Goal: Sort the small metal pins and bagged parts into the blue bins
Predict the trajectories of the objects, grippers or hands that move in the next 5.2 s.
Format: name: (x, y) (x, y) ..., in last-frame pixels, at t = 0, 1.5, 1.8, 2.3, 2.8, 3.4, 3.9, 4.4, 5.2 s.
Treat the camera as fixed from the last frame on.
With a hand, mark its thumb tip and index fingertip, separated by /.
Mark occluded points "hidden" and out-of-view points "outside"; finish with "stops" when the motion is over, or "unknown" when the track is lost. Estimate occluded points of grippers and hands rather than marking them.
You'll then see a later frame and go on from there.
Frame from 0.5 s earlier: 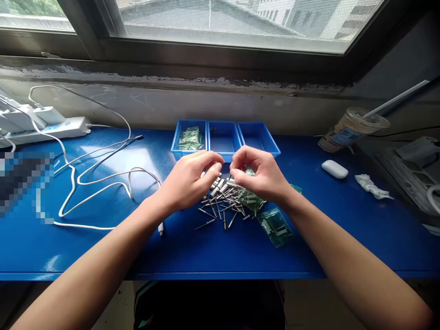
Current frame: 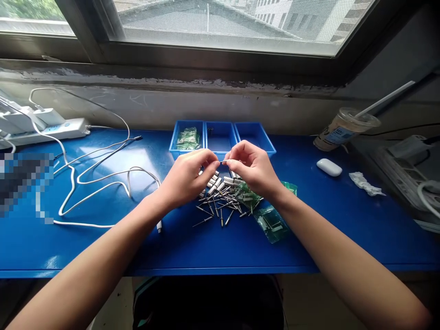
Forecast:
thin metal pin: (222, 162) (269, 134) (261, 139) (261, 142) (245, 143) stops
left hand: (218, 163)/(216, 168) (220, 162)/(214, 168) (221, 163)/(215, 168) (221, 164)/(215, 169) (220, 176)/(218, 177) (215, 174)/(216, 174) (214, 173)/(216, 173) (213, 172)/(216, 172) (213, 161)/(212, 164)
right hand: (224, 164)/(230, 163) (274, 124)/(278, 141) (263, 133)/(268, 142) (263, 137)/(261, 138) (255, 142)/(251, 137) (224, 207)/(225, 207) (224, 206)/(223, 205) (222, 208)/(224, 205) (228, 182)/(220, 171)

